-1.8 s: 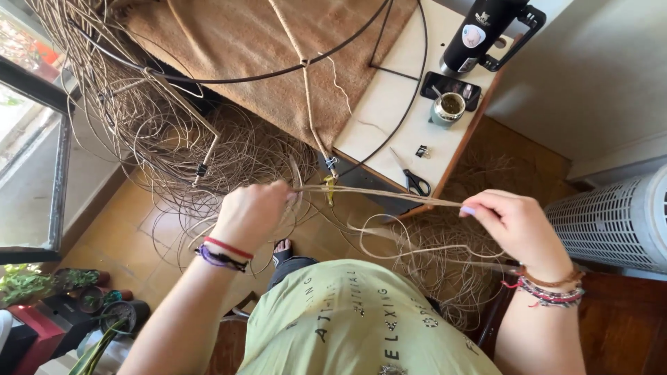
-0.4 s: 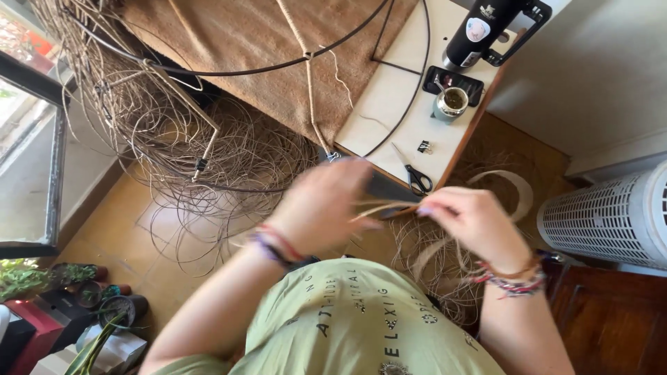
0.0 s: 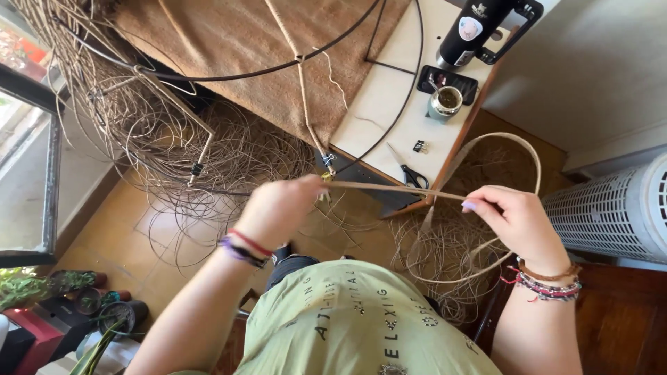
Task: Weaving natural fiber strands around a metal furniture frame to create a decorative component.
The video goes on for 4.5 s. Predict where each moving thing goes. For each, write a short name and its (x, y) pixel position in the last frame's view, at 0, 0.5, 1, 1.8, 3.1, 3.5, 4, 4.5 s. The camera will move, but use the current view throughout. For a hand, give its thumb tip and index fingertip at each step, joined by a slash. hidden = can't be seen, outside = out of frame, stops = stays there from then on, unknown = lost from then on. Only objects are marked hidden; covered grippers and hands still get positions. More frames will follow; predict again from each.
long tan fiber strand: (394, 189) (407, 210) (429, 168) (396, 190) (384, 193) (379, 187) (377, 199) (383, 215)
left hand: (317, 191)/(313, 194) (392, 215)/(383, 218) (406, 224)/(407, 183) (353, 188)/(351, 193) (303, 180)/(313, 182) (301, 177)/(307, 181) (356, 198)/(362, 200) (393, 238)/(385, 177)
right hand: (469, 202)/(464, 206) (418, 209)/(417, 216) (397, 210)/(401, 218) (419, 203)/(412, 188) (435, 212)/(446, 225) (442, 202)/(442, 192) (377, 206)/(369, 200) (386, 217)/(385, 219)

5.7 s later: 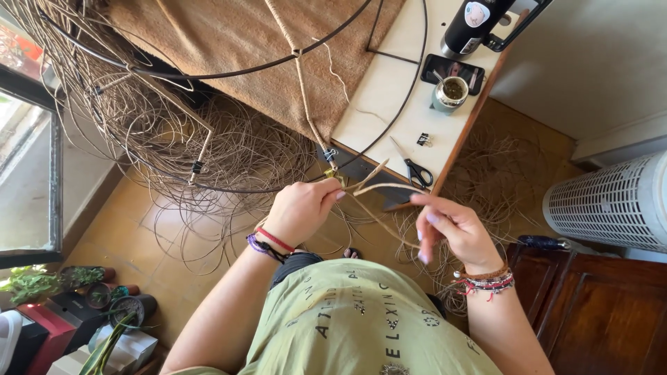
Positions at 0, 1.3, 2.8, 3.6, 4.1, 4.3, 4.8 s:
long tan fiber strand: (380, 187) (380, 199) (382, 193) (380, 193) (350, 185) (323, 176) (191, 126)
left hand: (339, 193)/(338, 196) (306, 187)/(307, 194) (346, 188)/(357, 188) (343, 184)/(354, 184) (305, 182)/(321, 175) (279, 179)/(292, 171) (143, 124)/(143, 128)
right hand: (429, 216)/(408, 196) (445, 216)/(440, 223) (405, 200)/(395, 200) (412, 207)/(403, 209) (370, 198)/(381, 209) (344, 175)/(360, 190) (208, 126)/(239, 145)

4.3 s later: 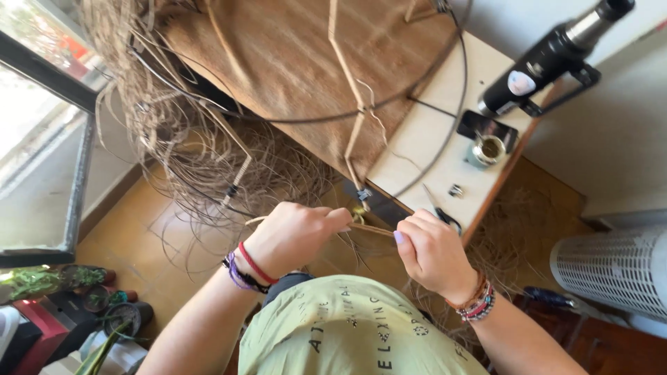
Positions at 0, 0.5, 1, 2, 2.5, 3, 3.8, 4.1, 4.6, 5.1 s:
long tan fiber strand: (373, 229) (261, 171) (221, 104) outside outside outside outside outside outside outside
left hand: (330, 226)/(344, 221) (214, 163)/(215, 168) (166, 80)/(160, 86) outside outside outside outside outside outside outside
right hand: (396, 233)/(407, 247) (281, 176)/(301, 193) (258, 134)/(267, 141) outside outside outside outside outside outside outside

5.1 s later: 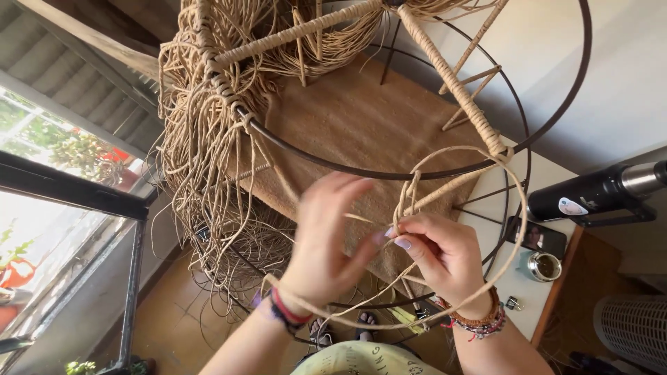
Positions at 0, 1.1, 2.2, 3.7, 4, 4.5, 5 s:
left hand: (381, 230)/(372, 185) (388, 228)/(402, 189) (366, 228)/(348, 242) (362, 247)/(342, 263) (353, 258)/(335, 257) (345, 270)/(315, 263) (339, 247)/(322, 244)

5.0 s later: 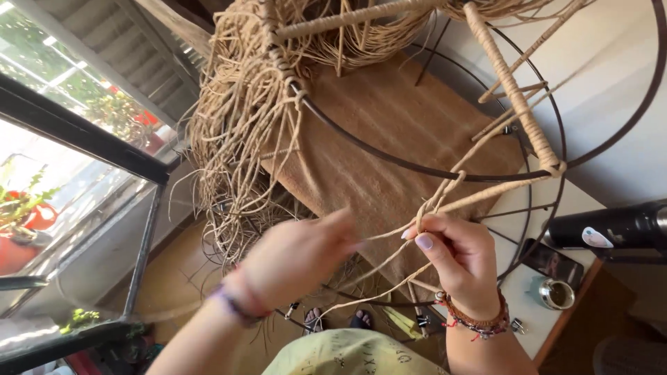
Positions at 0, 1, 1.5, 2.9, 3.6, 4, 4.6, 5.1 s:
long tan fiber strand: (427, 211) (411, 207) (396, 213) (403, 205) (257, 214) (380, 215) (408, 190) (407, 210)
left hand: (361, 245)/(344, 240) (398, 236)/(396, 226) (319, 246)/(311, 195) (275, 109)/(282, 180) (308, 113)/(341, 187) (322, 80)/(347, 155) (273, 207)/(332, 241) (334, 269)/(353, 299)
right hand: (419, 235)/(407, 236) (405, 244)/(399, 237) (390, 239)/(385, 236) (432, 219)/(426, 210) (415, 217)/(423, 244) (417, 216)/(421, 248) (416, 219)/(421, 249) (392, 230)/(384, 255)

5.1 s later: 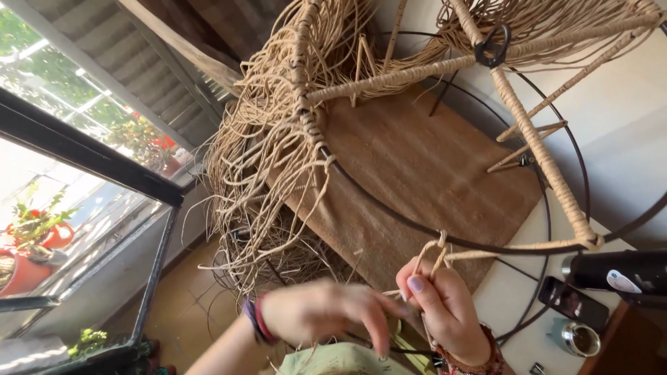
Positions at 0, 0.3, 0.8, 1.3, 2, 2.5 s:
long tan fiber strand: (429, 255) (441, 236) (439, 235) (438, 227) (336, 275) (324, 248)
left hand: (358, 319)/(377, 352) (433, 239)/(476, 226) (425, 232)/(443, 268) (437, 238)/(405, 251) (328, 165)/(366, 161) (296, 282)/(294, 313)
right hand: (414, 276)/(405, 300) (409, 283)/(406, 263) (425, 292)/(433, 250) (390, 308)/(396, 263) (376, 312)/(376, 277) (290, 306)/(282, 277)

